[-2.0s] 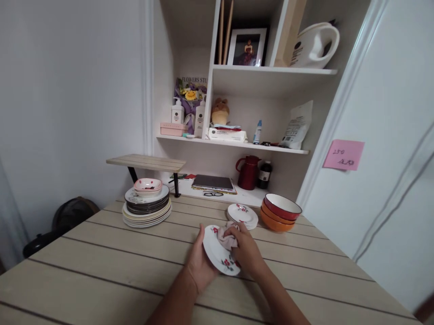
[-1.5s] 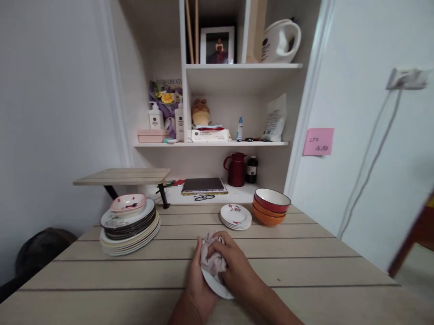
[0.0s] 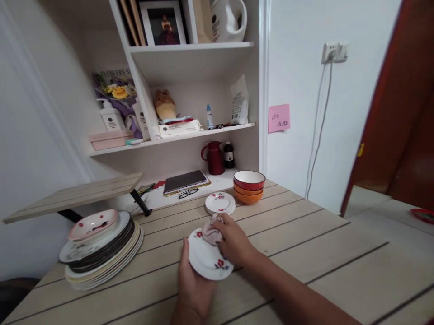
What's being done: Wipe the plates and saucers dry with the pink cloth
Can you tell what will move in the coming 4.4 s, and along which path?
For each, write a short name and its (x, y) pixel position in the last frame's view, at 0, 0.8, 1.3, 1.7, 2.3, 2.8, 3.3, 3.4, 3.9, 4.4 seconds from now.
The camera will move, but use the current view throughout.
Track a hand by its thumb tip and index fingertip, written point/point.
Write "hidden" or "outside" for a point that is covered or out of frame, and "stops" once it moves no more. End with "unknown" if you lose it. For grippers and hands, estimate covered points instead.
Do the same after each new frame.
white saucer with red flowers: (210, 254) (190, 254) (202, 255) (208, 267) (196, 253) (192, 252) (209, 261) (208, 257) (194, 252) (207, 257)
pink cloth: (213, 231) (203, 254) (210, 241) (203, 250) (195, 262) (204, 245) (204, 231) (208, 228) (194, 250) (205, 240)
left hand: (193, 239)/(206, 229) (177, 242)/(190, 233) (186, 241)/(198, 230) (196, 240)/(208, 233) (184, 241)/(196, 236) (176, 241)/(190, 229) (190, 241)/(204, 231) (188, 242)/(203, 229) (179, 241)/(192, 232) (198, 242)/(205, 232)
right hand: (222, 241)/(209, 232) (214, 264)/(199, 262) (220, 250)/(206, 244) (214, 260)/(197, 253) (209, 276)/(189, 266) (217, 261)/(199, 249) (209, 239)/(199, 239) (213, 236)/(202, 235) (199, 296)/(188, 260) (202, 247)/(197, 244)

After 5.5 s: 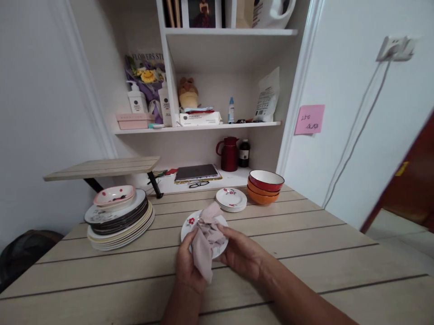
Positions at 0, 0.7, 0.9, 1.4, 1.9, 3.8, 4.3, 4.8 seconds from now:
white saucer with red flowers: (204, 235) (215, 232) (217, 230) (218, 249) (209, 238) (217, 234) (221, 230) (219, 229)
pink cloth: (206, 239) (220, 233) (223, 230) (216, 224) (223, 234) hidden (214, 242) (205, 232)
left hand: (202, 230)/(204, 219) (201, 227)/(193, 215) (209, 228)/(203, 212) (211, 232)/(216, 218) (217, 237)/(224, 225) unknown
right hand: (218, 226)/(207, 228) (221, 221)/(211, 219) (224, 218)/(212, 217) (223, 215)/(208, 220) (225, 215)/(211, 224) (224, 220)/(219, 213) (227, 234)/(214, 232) (229, 217)/(228, 210)

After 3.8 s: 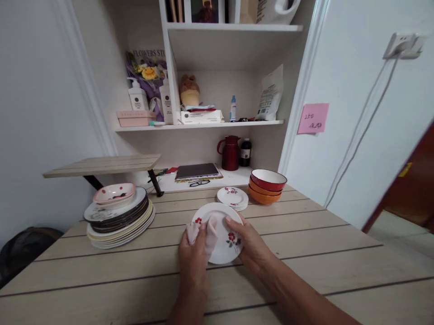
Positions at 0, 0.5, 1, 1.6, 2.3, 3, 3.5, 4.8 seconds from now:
white saucer with red flowers: (218, 233) (222, 230) (221, 229) (222, 230) (221, 222) (221, 227) (219, 223) (219, 221)
pink cloth: hidden (216, 241) (206, 231) (214, 240) (204, 234) (210, 240) (204, 233) (205, 232)
right hand: (226, 219)/(221, 212) (229, 233)/(216, 231) (231, 216)/(230, 209) (229, 228)/(219, 222) (229, 221)/(226, 218) (230, 225)/(224, 216) (228, 221)/(226, 220) (226, 222)/(222, 217)

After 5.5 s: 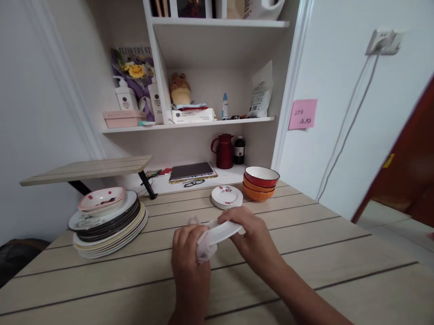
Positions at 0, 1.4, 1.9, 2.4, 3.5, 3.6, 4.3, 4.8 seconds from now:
white saucer with red flowers: (220, 231) (217, 234) (217, 221) (221, 228) (223, 230) (221, 232) (206, 238) (210, 235)
pink cloth: (204, 246) (215, 245) (198, 238) (206, 245) (208, 246) (208, 246) (185, 232) (209, 232)
left hand: (206, 240)/(210, 232) (208, 240)/(215, 231) (203, 226)/(195, 225) (204, 239)/(206, 229) (201, 239)/(206, 231) (200, 240)/(207, 231) (185, 222)/(183, 221) (212, 236)/(192, 212)
right hand: (227, 226)/(221, 223) (226, 231)/(214, 233) (219, 230)/(216, 220) (227, 228)/(221, 216) (228, 227)/(222, 215) (229, 228)/(218, 227) (211, 231)/(202, 226) (217, 220)/(204, 222)

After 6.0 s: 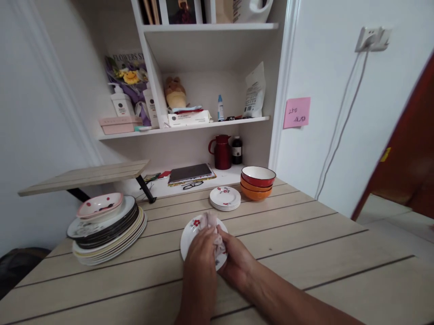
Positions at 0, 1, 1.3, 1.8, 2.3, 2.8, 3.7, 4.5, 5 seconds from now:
white saucer with red flowers: (203, 242) (207, 237) (202, 251) (208, 235) (205, 249) (204, 255) (206, 248) (210, 236) (211, 237)
pink cloth: (212, 233) (217, 247) (210, 245) (218, 244) (204, 235) (204, 235) (208, 237) (224, 237) (211, 238)
left hand: (211, 245)/(218, 231) (213, 253)/(218, 232) (205, 242)/(206, 232) (213, 248)/(216, 228) (195, 241)/(198, 230) (192, 241)/(194, 226) (198, 242)/(197, 225) (209, 250)/(220, 226) (198, 245)/(201, 231)
right hand: (214, 227)/(206, 230) (217, 225)/(208, 230) (211, 231)/(202, 234) (218, 225)/(211, 227) (213, 229)/(201, 234) (211, 229)/(198, 237) (215, 226)/(201, 233) (222, 219)/(210, 223) (222, 220)/(206, 225)

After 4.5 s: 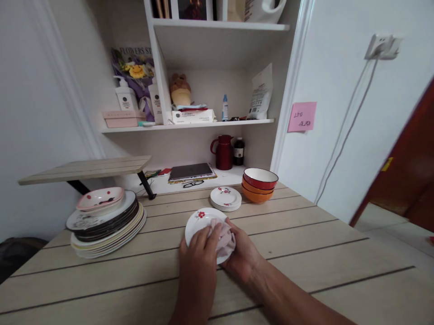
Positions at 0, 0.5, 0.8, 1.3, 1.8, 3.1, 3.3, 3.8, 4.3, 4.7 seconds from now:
white saucer with red flowers: (209, 236) (211, 236) (203, 249) (208, 233) (206, 244) (208, 238) (205, 237) (210, 237) (205, 248) (215, 230)
pink cloth: (223, 237) (211, 237) (214, 241) (224, 244) (205, 234) (210, 237) (224, 244) (218, 240) (202, 234) (217, 228)
left hand: (208, 249)/(220, 226) (196, 244)/(201, 230) (200, 245)/(206, 228) (207, 250)/(214, 232) (193, 245)/(195, 230) (196, 246)/(200, 227) (205, 248)/(215, 226) (201, 247)/(208, 226) (188, 243)/(191, 223) (209, 240)/(202, 216)
right hand: (222, 219)/(210, 223) (222, 220)/(206, 224) (214, 225)/(201, 231) (220, 218)/(209, 227) (216, 225)/(202, 231) (220, 222)/(205, 227) (217, 222)/(205, 229) (220, 222)/(208, 226) (215, 227)/(199, 232) (225, 216)/(209, 217)

